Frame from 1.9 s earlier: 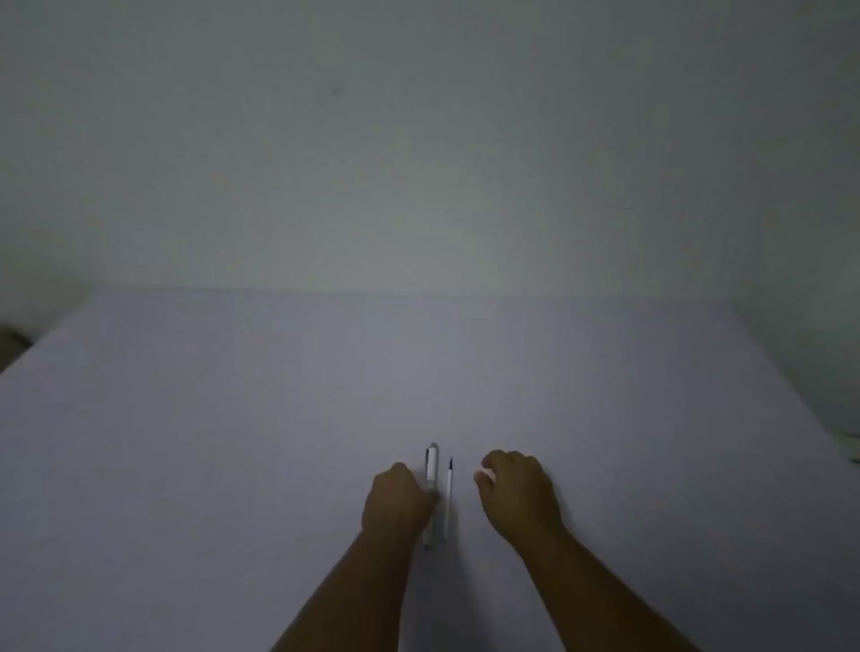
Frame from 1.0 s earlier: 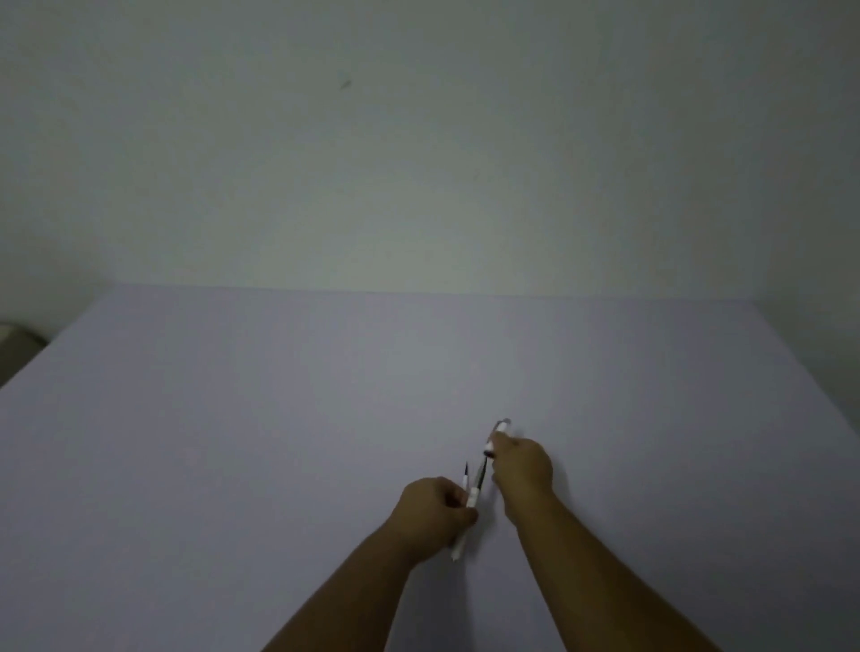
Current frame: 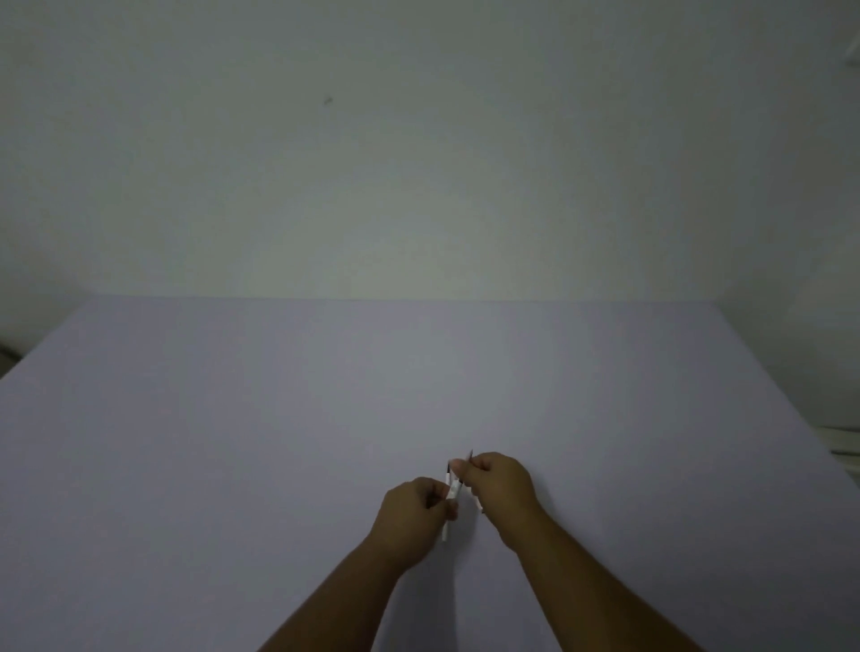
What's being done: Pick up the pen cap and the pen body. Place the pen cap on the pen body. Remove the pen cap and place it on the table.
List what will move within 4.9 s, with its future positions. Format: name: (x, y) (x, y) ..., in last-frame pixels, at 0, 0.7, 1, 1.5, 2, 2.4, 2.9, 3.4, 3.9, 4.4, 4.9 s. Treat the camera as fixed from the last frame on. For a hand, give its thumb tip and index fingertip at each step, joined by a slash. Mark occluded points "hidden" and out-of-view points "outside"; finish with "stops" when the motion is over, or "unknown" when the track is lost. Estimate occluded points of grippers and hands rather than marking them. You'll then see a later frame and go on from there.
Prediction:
metal pen tip section: (465, 468) (479, 472) (482, 469) (476, 473) (480, 469) (477, 469) (492, 452) (519, 409) (493, 499) (500, 501) (500, 501)
clear refill with black and yellow ink: hidden hidden hidden hidden hidden hidden (478, 471) (462, 467) (456, 485) (464, 484) (523, 476)
left hand: (451, 498)/(455, 506) (456, 497)/(463, 504) (457, 492)/(464, 499) (456, 489)/(462, 493) (454, 492)/(459, 495) (456, 489)/(461, 492) (457, 494)/(463, 491) (442, 505)/(460, 487) (444, 529)/(455, 508) (450, 527)/(462, 508) (455, 513)/(457, 491)
right hand: (451, 458)/(460, 482) (468, 465)/(469, 474) (469, 461)/(470, 467) (469, 455)/(469, 466) (472, 461)/(468, 453) (472, 450)/(469, 454) (486, 447)/(483, 434) (511, 405)/(526, 400) (494, 498)/(494, 494) (508, 483)/(497, 476) (521, 463)/(516, 475)

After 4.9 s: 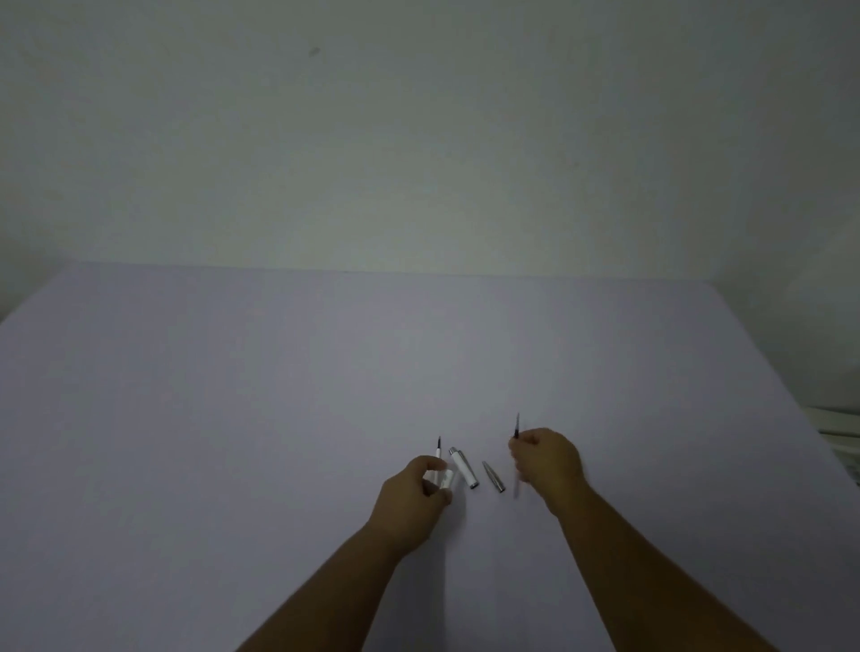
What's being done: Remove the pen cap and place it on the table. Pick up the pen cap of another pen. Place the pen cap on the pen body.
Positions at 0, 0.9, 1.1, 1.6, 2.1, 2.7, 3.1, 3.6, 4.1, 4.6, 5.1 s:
white pen barrel: (445, 485) (410, 474) (409, 477) (408, 493) (432, 486) (442, 481) (440, 482) (449, 484) (453, 485) stops
metal pen tip section: (493, 476) hidden hidden hidden hidden hidden (486, 472) (492, 411) (496, 412) (485, 432) (480, 450)
clear refill with black and yellow ink: (516, 453) (522, 494) (524, 504) stops
white refill with black tip: (437, 476) (437, 476) (438, 477) (448, 446) (466, 444) (457, 452) (452, 451) (463, 454) (467, 453) (468, 455) hidden
left hand: (446, 489)/(449, 467) (415, 478)/(414, 464) (411, 484)/(409, 470) (408, 501)/(411, 485) (435, 492)/(438, 477) (445, 488)/(449, 473) (444, 488)/(455, 455) (453, 488)/(462, 455) (456, 488)/(466, 456) (459, 494)/(461, 475) (462, 492)/(466, 480)
right hand: (513, 441)/(508, 452) (479, 466)/(484, 472) (428, 478)/(437, 482) (442, 465)/(441, 458) (450, 462)/(448, 453) (473, 439)/(469, 447) (487, 465)/(498, 470) (495, 404)/(489, 409) (497, 407)/(496, 410) (484, 425)/(481, 418) (465, 441)/(481, 458)

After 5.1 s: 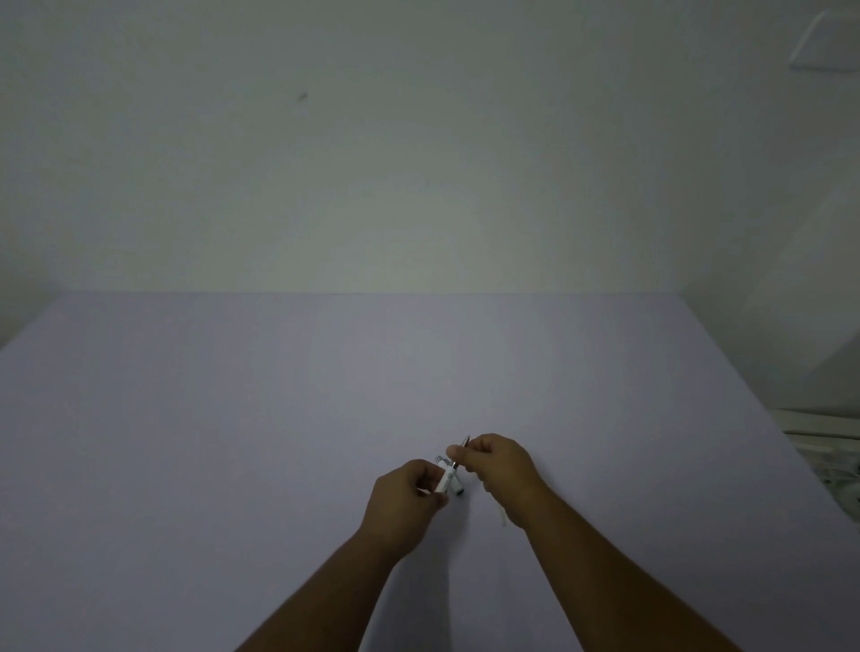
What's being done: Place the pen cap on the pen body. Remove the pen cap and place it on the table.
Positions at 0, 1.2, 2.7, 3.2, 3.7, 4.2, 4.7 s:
white pen barrel: (441, 488) (448, 489) (442, 475) (440, 472) (430, 479) (411, 502) (427, 498)
white pen cap with clip: (454, 481) (454, 481) (454, 481) (454, 481) (454, 481) (443, 465) (458, 422)
metal pen tip section: (461, 453) (470, 456) (458, 447) (457, 444) (447, 446) (422, 460) (441, 457)
left hand: (445, 494)/(448, 482) (455, 495)/(456, 485) (444, 478)/(446, 467) (443, 473)/(443, 462) (436, 488)/(434, 475) (421, 501)/(418, 490) (436, 502)/(434, 489)
right hand: (447, 445)/(462, 460) (451, 444)/(471, 466) (451, 426)/(457, 442) (447, 423)/(453, 438) (447, 423)/(451, 436) (440, 457)/(451, 461) (458, 418)/(450, 411)

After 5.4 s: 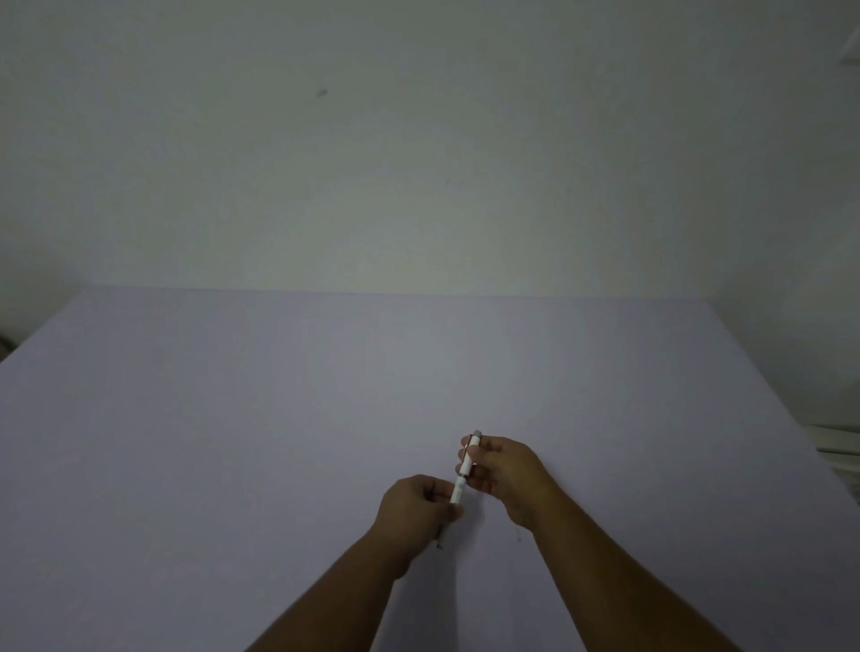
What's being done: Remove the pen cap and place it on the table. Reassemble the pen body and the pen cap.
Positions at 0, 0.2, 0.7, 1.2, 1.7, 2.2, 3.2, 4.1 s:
white pen cap with clip: (470, 453) (472, 456) (461, 461) (452, 470) (451, 470) (456, 470) (450, 469) (443, 469)
clear refill with black and yellow ink: (517, 531) (517, 531) (517, 531) (494, 485) (485, 487) stops
left hand: (460, 507)/(461, 498) (462, 508)/(464, 500) (454, 516)/(456, 503) (451, 515)/(446, 503) (457, 511)/(449, 503) (461, 508)/(449, 508) (446, 507)/(442, 506) (440, 508)/(439, 500)
right hand: (467, 449)/(457, 447) (470, 450)/(459, 450) (496, 450)/(488, 450) (501, 507)/(501, 505) (491, 510)/(491, 508) (486, 513)/(489, 509) stops

